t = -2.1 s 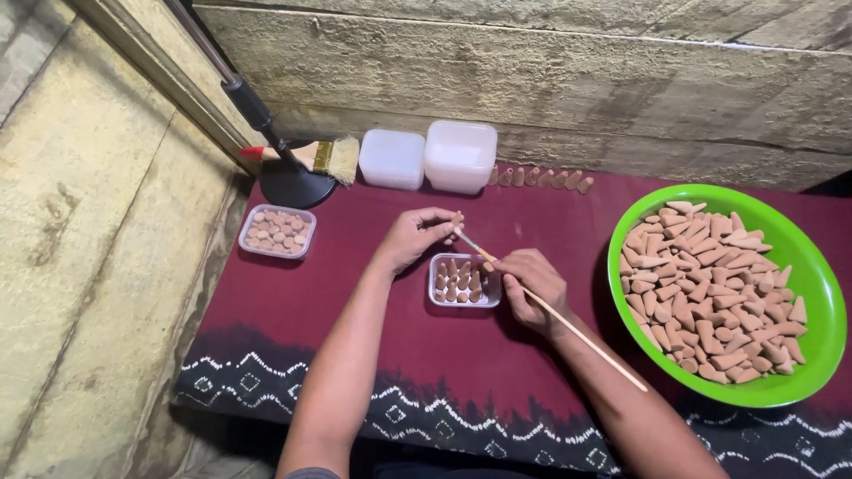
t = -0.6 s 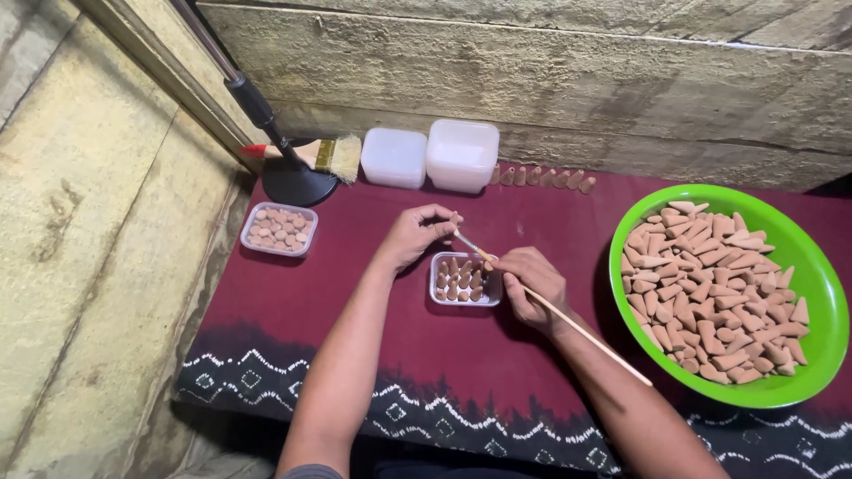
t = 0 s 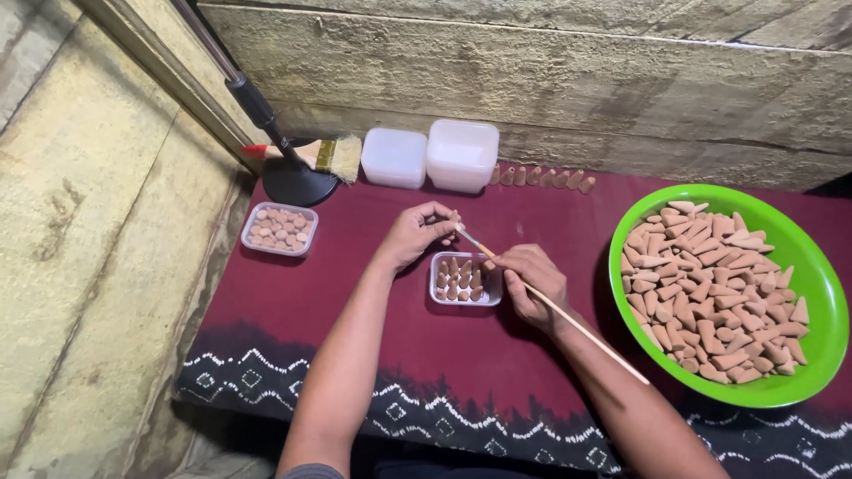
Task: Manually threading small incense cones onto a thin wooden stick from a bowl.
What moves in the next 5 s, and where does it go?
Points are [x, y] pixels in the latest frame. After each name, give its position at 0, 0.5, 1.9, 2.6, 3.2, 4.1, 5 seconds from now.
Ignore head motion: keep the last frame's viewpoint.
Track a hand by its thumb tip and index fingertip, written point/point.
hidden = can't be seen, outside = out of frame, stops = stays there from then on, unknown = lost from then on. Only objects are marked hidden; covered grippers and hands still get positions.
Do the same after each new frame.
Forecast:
thin wooden paintbrush: [550, 303] [550, 302] [550, 303] [554, 304] [545, 293] [546, 303] [564, 271]
tan incense cone: [454, 221] [453, 218] [452, 221] [452, 223] [446, 214] [448, 219] [433, 221]
left hand: [456, 223]/[458, 215] [454, 223]/[458, 215] [457, 223]/[460, 211] [455, 222]/[460, 212] [446, 212]/[451, 191] [443, 207]/[447, 215] [444, 228]/[448, 218]
right hand: [507, 270]/[493, 261] [511, 269]/[496, 260] [504, 271]/[492, 262] [509, 272]/[496, 264] [512, 265]/[500, 256] [509, 270]/[500, 260] [530, 238]/[517, 233]

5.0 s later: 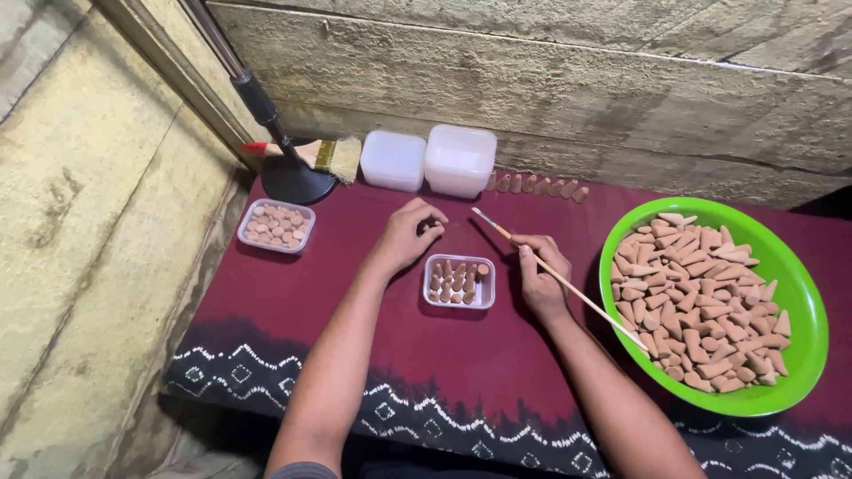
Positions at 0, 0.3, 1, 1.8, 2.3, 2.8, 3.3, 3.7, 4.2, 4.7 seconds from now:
tan incense cone: [430, 224] [444, 237] [487, 281] hidden hidden hidden hidden hidden hidden [490, 287]
left hand: [441, 231]/[446, 222] [440, 228]/[446, 224] [484, 291]/[492, 277] [495, 297]/[492, 283] [486, 296]/[488, 280] [489, 294]/[490, 280] [485, 297]/[486, 285] [484, 296]/[485, 284] [484, 298]/[486, 287] [484, 285]/[482, 281]

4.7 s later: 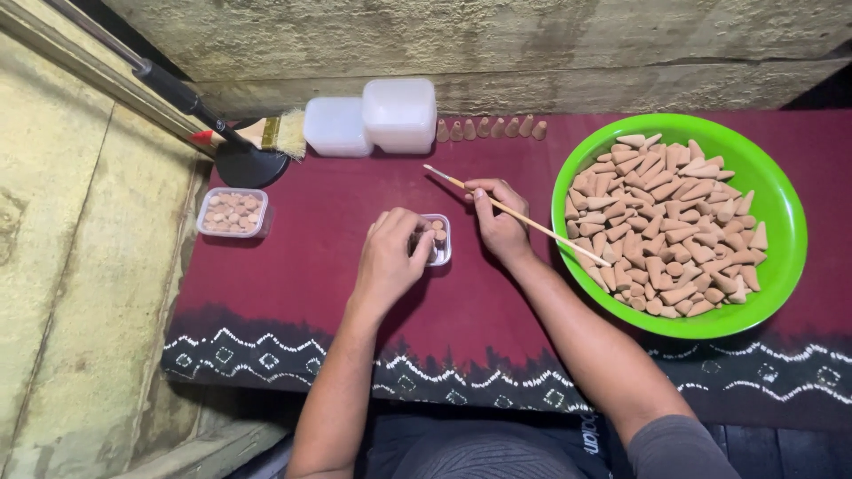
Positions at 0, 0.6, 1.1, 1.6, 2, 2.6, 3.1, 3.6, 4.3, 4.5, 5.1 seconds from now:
thin wooden paintbrush: [515, 214] [576, 354] [717, 391] [706, 367] [703, 363] [701, 364] [770, 377] [634, 269] [522, 240] [494, 211] [477, 219]
left hand: [431, 237]/[428, 233] [410, 279]/[433, 273] [657, 350]/[693, 312] [662, 241]/[679, 233] [649, 254]/[683, 247] [663, 191]/[660, 176] [672, 178]/[685, 163] [627, 158]/[634, 140] [394, 179]/[395, 165] stops
right hand: [477, 189]/[464, 186] [537, 318]/[524, 306] [693, 357]/[694, 339] [686, 335]/[681, 325] [683, 335]/[679, 323] [682, 336]/[678, 325] [741, 322]/[720, 307] [617, 248]/[638, 238] [480, 209]/[465, 202] [459, 189]/[451, 185] [449, 200]/[442, 197]

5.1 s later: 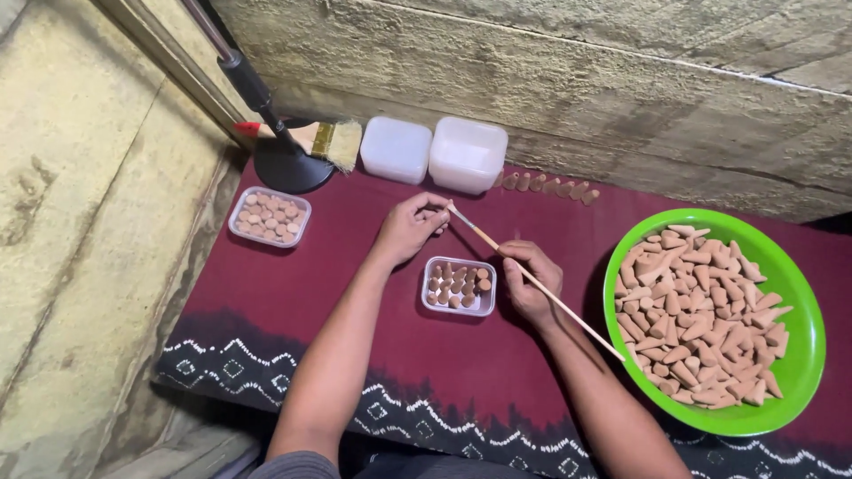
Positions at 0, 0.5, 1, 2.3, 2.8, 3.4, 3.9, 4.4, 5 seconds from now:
thin wooden paintbrush: [534, 281] [532, 285] [533, 288] [533, 294] [531, 292] [532, 295] stops
right hand: [509, 256]/[502, 251] [501, 261]/[494, 253] [504, 263]/[496, 254] [501, 266]/[493, 259] [504, 266]/[495, 256] [503, 268]/[493, 259] [494, 272]/[486, 265] [503, 269]/[494, 260] [497, 272]/[488, 262]

